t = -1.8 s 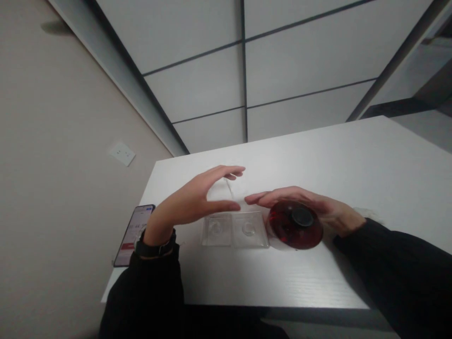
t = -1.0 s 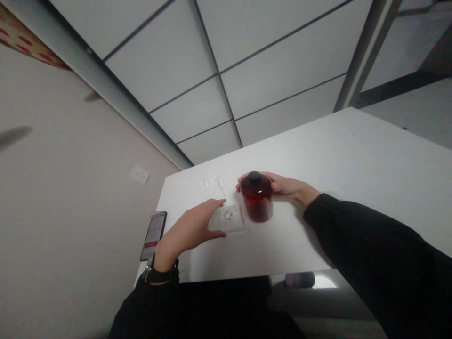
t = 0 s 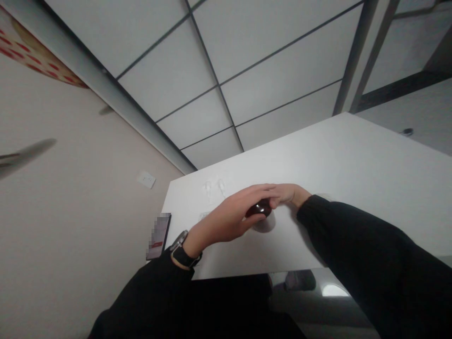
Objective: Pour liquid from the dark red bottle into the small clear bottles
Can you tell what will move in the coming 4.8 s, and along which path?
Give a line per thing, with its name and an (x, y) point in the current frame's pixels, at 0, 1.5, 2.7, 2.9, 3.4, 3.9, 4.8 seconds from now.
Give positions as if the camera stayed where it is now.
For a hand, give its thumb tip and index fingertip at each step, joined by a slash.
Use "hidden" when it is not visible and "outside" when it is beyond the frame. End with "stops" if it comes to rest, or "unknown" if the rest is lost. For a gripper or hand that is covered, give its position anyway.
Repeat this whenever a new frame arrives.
dark red round bottle: hidden (255, 204) (242, 240) stops
clear square bottle: (212, 224) (212, 224) (197, 228) (200, 232) (204, 241) (204, 242) (196, 239)
left hand: (265, 213)/(284, 200) (242, 179)/(244, 162) (204, 242)/(194, 217) (205, 249)/(197, 218) (210, 264)/(198, 214) (209, 262)/(197, 220) (204, 259)/(196, 212)

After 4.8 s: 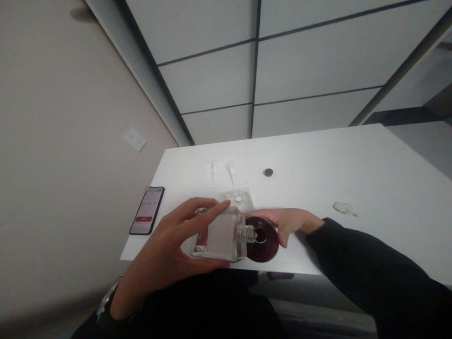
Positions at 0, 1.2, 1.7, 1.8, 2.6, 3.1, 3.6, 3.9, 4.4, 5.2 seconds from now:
clear square bottle: (220, 234) (217, 235) (216, 234) (216, 235) (220, 236) (222, 235) (224, 235) (226, 235) (228, 234) (232, 234)
left hand: (226, 260)/(231, 202) (217, 250)/(233, 202) (214, 249)/(234, 203) (213, 249)/(234, 203) (218, 250)/(235, 207) (220, 254)/(232, 215) (224, 251)/(236, 216) (226, 251)/(237, 215) (226, 251)/(241, 215) (230, 249)/(247, 224)

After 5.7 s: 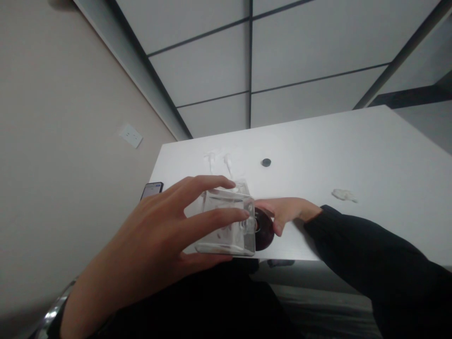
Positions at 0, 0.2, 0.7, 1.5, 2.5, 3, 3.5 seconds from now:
clear square bottle: (226, 223) (227, 223) (230, 223) (234, 225) (246, 229) (255, 232) (257, 237)
left hand: (222, 239)/(242, 214) (226, 242)/(244, 217) (229, 242)/(251, 219) (239, 244)/(252, 190) (240, 243)/(275, 192) (248, 241)/(307, 201) (239, 234)/(290, 180)
right hand: (276, 239)/(229, 218) (276, 238)/(229, 219) (277, 238)/(228, 219) (278, 239)/(228, 222) (280, 241)/(230, 228) unknown

